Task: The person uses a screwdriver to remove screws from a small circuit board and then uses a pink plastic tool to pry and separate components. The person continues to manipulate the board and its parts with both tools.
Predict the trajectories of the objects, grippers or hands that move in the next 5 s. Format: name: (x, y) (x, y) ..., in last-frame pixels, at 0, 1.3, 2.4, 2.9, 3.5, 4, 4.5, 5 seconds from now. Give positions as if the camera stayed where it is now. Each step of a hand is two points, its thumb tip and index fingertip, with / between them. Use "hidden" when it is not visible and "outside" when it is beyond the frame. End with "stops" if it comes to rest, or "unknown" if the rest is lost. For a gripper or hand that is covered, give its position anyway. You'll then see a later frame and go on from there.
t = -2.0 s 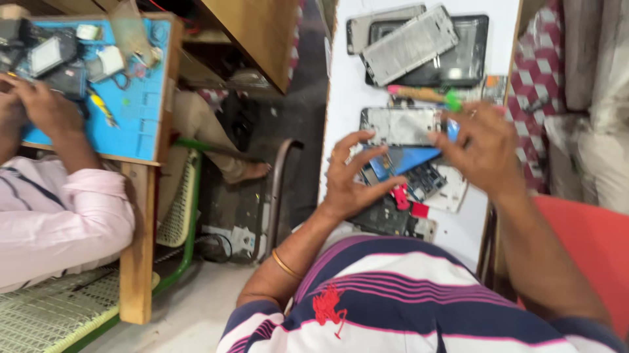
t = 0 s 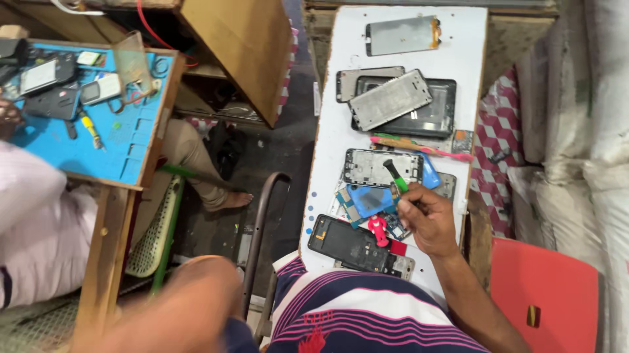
green and black screwdriver: (401, 183) (430, 186) (448, 229) (456, 233) (458, 232) (457, 232) (455, 234) (461, 231)
small blue circuit board: hidden (392, 198) (405, 200) (411, 202) stops
left hand: (233, 331)/(172, 305) (395, 204)/(385, 172) (414, 212)/(400, 183) (421, 213)/(405, 185) (425, 217)/(410, 188) (421, 214)/(407, 186) (422, 215)/(408, 187) (424, 215)/(402, 189)
right hand: (405, 205)/(404, 208) (427, 201)/(422, 190) (435, 221)/(437, 214) (443, 226)/(445, 220) (445, 225)/(447, 219) (445, 225)/(448, 220) (442, 225)/(444, 220) (447, 223)/(449, 218)

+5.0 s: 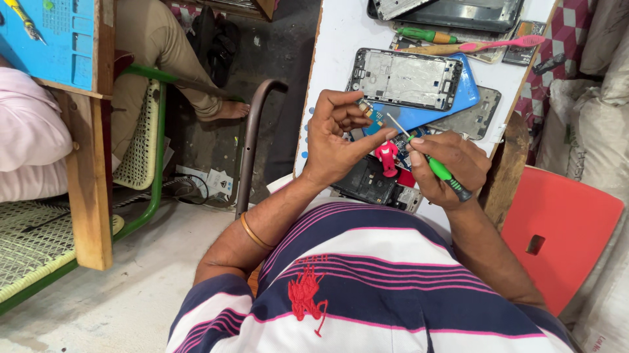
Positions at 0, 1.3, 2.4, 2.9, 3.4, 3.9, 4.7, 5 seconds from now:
green and black screwdriver: (430, 161) (432, 163) (432, 164) (433, 161) (446, 160) (444, 157) stops
small blue circuit board: (374, 117) (380, 121) (385, 122) (384, 117) (391, 116) (391, 121) (390, 126) (390, 127)
left hand: (387, 135)/(360, 96) (391, 140)/(378, 93) (393, 139)/(383, 92) (395, 134)/(382, 90) (397, 134)/(387, 86) (396, 142)/(395, 93) (396, 146)/(394, 102) (397, 145)/(392, 103)
right hand: (414, 148)/(417, 142) (418, 150)/(420, 144) (418, 153)/(422, 144) (419, 149)/(421, 141) (431, 148)/(434, 139) (429, 146)/(431, 136) stops

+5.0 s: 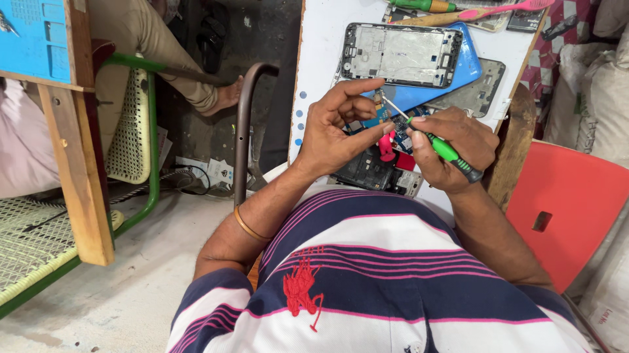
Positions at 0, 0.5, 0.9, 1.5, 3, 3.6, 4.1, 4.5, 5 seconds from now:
green and black screwdriver: (432, 140) (432, 137) (414, 147) (408, 154) (411, 159) (414, 165) (415, 160) (417, 154) (419, 154)
small blue circuit board: (378, 109) (375, 116) (380, 137) (381, 132) (380, 145) (388, 147) (386, 141) (361, 107) (362, 102)
left hand: (388, 128)/(379, 81) (380, 132)/(380, 89) (373, 141)/(384, 130) (367, 140)/(375, 133) (380, 165)/(378, 146) (385, 164)/(389, 134) (385, 166)/(384, 118) (361, 131)/(358, 88) (365, 120)/(360, 81)
right hand: (418, 128)/(420, 118) (415, 126)/(416, 115) (391, 135)/(407, 124) (384, 136)/(395, 132) (383, 147)/(401, 141) (384, 151)/(406, 146) (385, 153)/(407, 144) (395, 144)/(406, 134) (403, 145)/(413, 128)

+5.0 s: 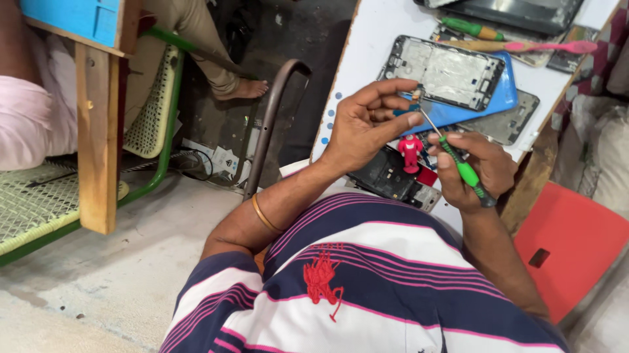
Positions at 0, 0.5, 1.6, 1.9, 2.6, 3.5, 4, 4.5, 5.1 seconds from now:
green and black screwdriver: (458, 162) (461, 155) (461, 157) (461, 156) (472, 156) (472, 159) (466, 160) (462, 164) (462, 164)
small blue circuit board: (414, 103) (417, 112) (418, 116) (418, 116) (408, 123) (407, 124) (408, 118) (412, 117) (416, 121)
left hand: (413, 120)/(416, 83) (417, 129)/(422, 86) (419, 131)/(426, 91) (417, 131)/(428, 93) (399, 137)/(425, 104) (397, 138)/(424, 107) (409, 136)/(420, 94) (416, 137)/(419, 91) (419, 142)/(420, 91)
right hand: (444, 151)/(456, 136) (444, 143)/(456, 130) (446, 143)/(456, 133) (445, 145)/(457, 134) (460, 149)/(465, 135) (456, 149)/(459, 137) (450, 150)/(455, 137) stops

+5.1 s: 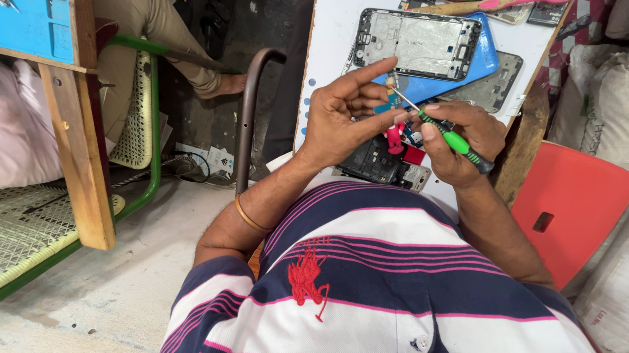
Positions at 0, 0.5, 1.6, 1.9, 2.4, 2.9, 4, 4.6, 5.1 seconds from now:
green and black screwdriver: (445, 134) (450, 133) (460, 132) (458, 131) (454, 136) (460, 130) (465, 133) (465, 131) (472, 123)
small blue circuit board: (391, 93) (393, 98) (403, 108) (402, 108) (401, 106) (401, 109) (395, 106) (395, 102) (402, 116)
left hand: (397, 116)/(391, 60) (399, 122)/(394, 69) (408, 132)/(408, 81) (408, 132)/(407, 82) (405, 127)/(403, 78) (404, 130)/(404, 79) (399, 131)/(399, 76) (400, 126)/(398, 72) (403, 138)/(408, 84)
right hand: (427, 122)/(433, 110) (434, 122)/(441, 108) (443, 122)/(447, 107) (442, 122)/(447, 108) (435, 127)/(437, 113) (446, 121)/(448, 107) (451, 127)/(450, 115) (449, 127)/(447, 115) (459, 119)/(458, 107)

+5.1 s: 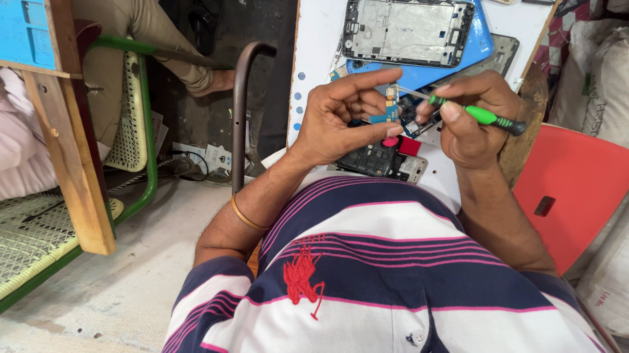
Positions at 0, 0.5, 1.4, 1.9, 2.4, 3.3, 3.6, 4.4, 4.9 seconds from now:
green and black screwdriver: (464, 109) (449, 118) (467, 101) (457, 103) (472, 97) (460, 108) (456, 111) (447, 119) (447, 115)
small blue circuit board: (391, 105) (369, 68) (393, 86) (405, 92) (411, 86) (403, 86) (397, 85) (387, 89) (388, 87)
left hand: (393, 128)/(395, 72) (343, 62)/(388, 64) (373, 82)/(399, 82) (388, 100)/(394, 75) (398, 113)/(398, 73) (392, 117)/(389, 77) (390, 117)/(384, 81) (390, 120)/(373, 91) (391, 119)/(376, 88)
right hand: (451, 105)/(449, 92) (433, 109)/(436, 96) (442, 99)/(450, 80) (432, 102)/(442, 88) (457, 89)/(453, 85) (443, 102)/(437, 93) (439, 105)/(435, 95) (429, 114)/(427, 103) (423, 114)/(425, 100)

